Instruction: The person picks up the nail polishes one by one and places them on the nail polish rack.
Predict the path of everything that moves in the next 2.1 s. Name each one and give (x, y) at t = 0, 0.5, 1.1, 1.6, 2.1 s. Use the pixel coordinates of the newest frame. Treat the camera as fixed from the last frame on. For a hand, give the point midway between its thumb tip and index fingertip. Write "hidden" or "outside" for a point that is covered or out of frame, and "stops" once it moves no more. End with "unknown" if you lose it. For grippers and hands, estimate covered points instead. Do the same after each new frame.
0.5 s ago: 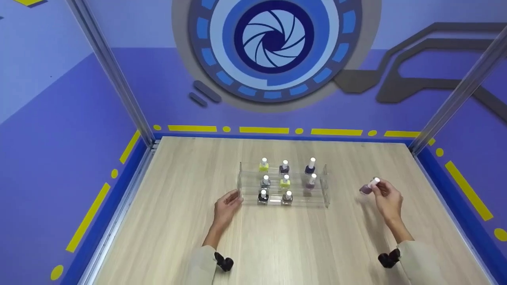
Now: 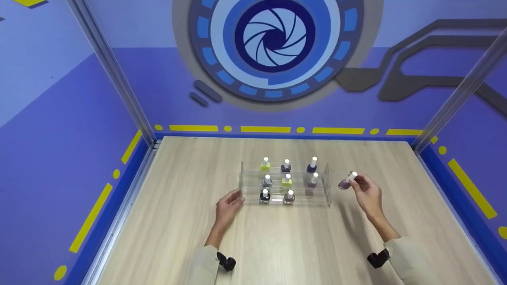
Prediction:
light purple nail polish bottle with white cap: (347, 181) (328, 186) (317, 193) stops
right hand: (352, 180) (334, 186) (322, 192) (320, 194) (318, 195)

